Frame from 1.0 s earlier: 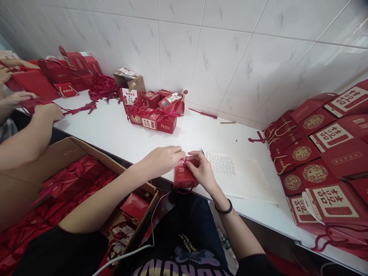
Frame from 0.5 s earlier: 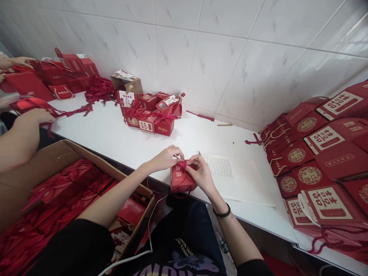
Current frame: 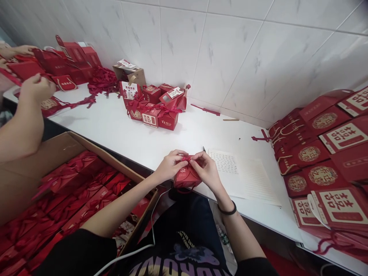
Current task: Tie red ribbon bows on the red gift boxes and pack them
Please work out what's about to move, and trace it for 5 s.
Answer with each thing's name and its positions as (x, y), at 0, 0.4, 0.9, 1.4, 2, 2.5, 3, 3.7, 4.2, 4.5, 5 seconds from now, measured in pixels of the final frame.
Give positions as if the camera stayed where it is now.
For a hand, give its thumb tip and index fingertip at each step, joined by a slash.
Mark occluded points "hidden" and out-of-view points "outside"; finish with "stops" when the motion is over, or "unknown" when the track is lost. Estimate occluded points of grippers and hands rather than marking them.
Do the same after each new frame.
red gift box with ribbon bow: (187, 175) (187, 175) (186, 174) (188, 173) (190, 172) (188, 172) (189, 172) (190, 171) (194, 174) (190, 182) (189, 182)
left hand: (188, 162)/(190, 163) (187, 159)/(192, 164) (185, 159)/(192, 163) (184, 159)/(188, 167) (183, 163)/(181, 165) (182, 163)/(175, 171) (181, 164)/(175, 169) (179, 166)/(179, 163) (194, 170)/(194, 169) (196, 172)/(194, 173) (194, 172)/(194, 169)
right hand: (190, 160)/(193, 160) (194, 159)/(192, 162) (192, 167)/(191, 164) (200, 166)/(193, 165) (207, 164)/(207, 176) (196, 167)/(200, 177) (199, 166)/(205, 175) (203, 168)/(206, 173) (200, 167)/(200, 170) (203, 163)/(204, 166) (207, 157)/(210, 156)

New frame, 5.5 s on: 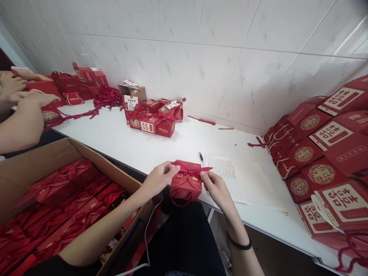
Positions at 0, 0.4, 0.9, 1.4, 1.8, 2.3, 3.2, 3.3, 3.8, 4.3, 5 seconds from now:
left hand: (179, 166)/(171, 176) (181, 170)/(177, 172) (178, 173)/(182, 172) (182, 174)/(177, 175) (179, 170)/(175, 172) (179, 168)/(173, 175) (179, 169)/(172, 177) (179, 169)/(172, 177) (188, 170)/(188, 169) (192, 172)/(192, 174) (191, 173)/(193, 171)
right hand: (201, 170)/(206, 185) (199, 170)/(203, 183) (199, 171)/(203, 183) (200, 171)/(201, 183) (201, 171)/(198, 180) (202, 173)/(202, 182) (204, 172)/(210, 183) (204, 173)/(210, 183) (206, 169)/(205, 171) (200, 158)/(201, 166) (205, 156)/(205, 161)

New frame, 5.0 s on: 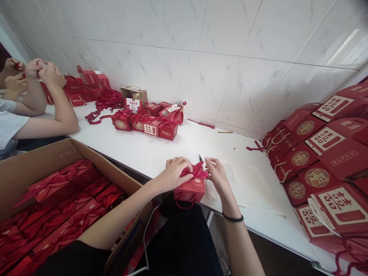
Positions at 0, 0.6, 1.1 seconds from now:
left hand: (192, 175)/(194, 173) (192, 173)/(198, 169) (177, 166)/(171, 176)
right hand: (205, 159)/(205, 164) (204, 173)/(208, 184) (204, 172)/(209, 187)

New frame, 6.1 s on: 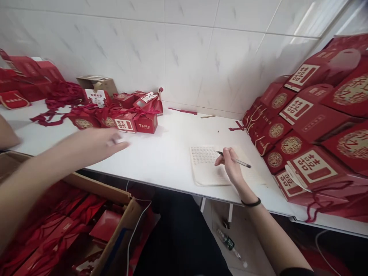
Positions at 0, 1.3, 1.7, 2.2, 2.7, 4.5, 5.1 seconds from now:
black and clear pen: (234, 159) (229, 175) (227, 175) (228, 174) (228, 174) (218, 179) (219, 183)
red gift box with gold lettering: (146, 123) (146, 123) (146, 123) (146, 123) (146, 123) (145, 124) (161, 128)
left hand: (123, 145)/(119, 142) (216, 149)/(215, 153) (215, 149)/(216, 153) (215, 149)/(215, 153) (215, 149)/(215, 153) (153, 125)/(142, 118) (164, 126)/(150, 114)
right hand: (225, 147)/(222, 154) (206, 169)/(215, 179) (207, 171)/(214, 180) (207, 172)/(216, 179) (209, 171)/(217, 179) (207, 165)/(205, 177) (206, 166)/(205, 177)

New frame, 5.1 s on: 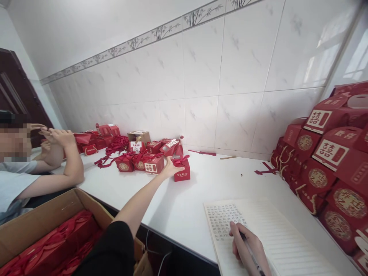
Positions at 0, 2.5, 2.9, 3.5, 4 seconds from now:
black and clear pen: (249, 250) (273, 254) (265, 243) (258, 236) (259, 235)
right hand: (227, 221)/(229, 237) (250, 219)/(249, 223) (232, 222)/(242, 237) (233, 228)/(242, 244) (236, 229)/(246, 246)

